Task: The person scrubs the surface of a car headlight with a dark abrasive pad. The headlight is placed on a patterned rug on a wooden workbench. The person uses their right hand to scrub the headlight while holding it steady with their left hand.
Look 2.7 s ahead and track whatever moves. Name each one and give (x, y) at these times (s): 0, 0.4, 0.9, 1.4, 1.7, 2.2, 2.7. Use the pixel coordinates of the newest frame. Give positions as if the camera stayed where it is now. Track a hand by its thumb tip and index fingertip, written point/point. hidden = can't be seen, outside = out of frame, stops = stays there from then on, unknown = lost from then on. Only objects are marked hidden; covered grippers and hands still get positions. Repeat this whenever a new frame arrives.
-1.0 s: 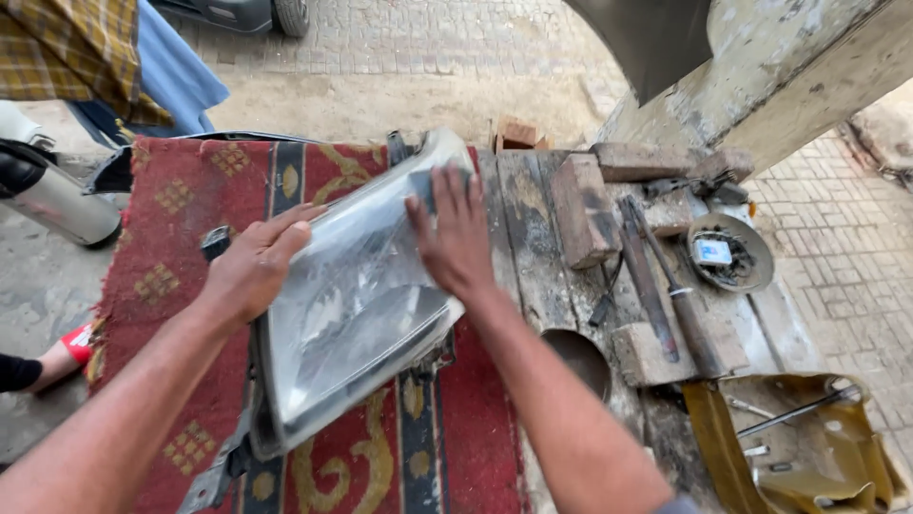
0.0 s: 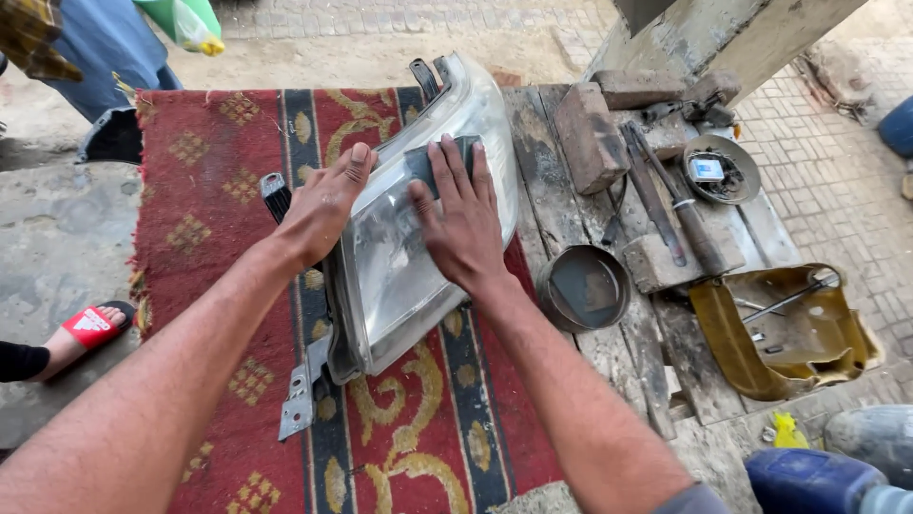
dark abrasive pad: (441, 161) (415, 230) (407, 265) (472, 211) (474, 202) (411, 231) (475, 192)
left hand: (363, 152)/(378, 146) (355, 139)/(374, 151) (342, 137)/(353, 138) (359, 134)/(350, 134) (358, 132)/(357, 135) (355, 136)/(357, 139) (360, 132)/(358, 131)
right hand: (409, 191)/(431, 145) (376, 279)/(420, 206) (370, 330)/(409, 249) (426, 237)/(473, 191) (436, 227)/(476, 182) (363, 305)/(400, 218) (435, 220)/(466, 162)

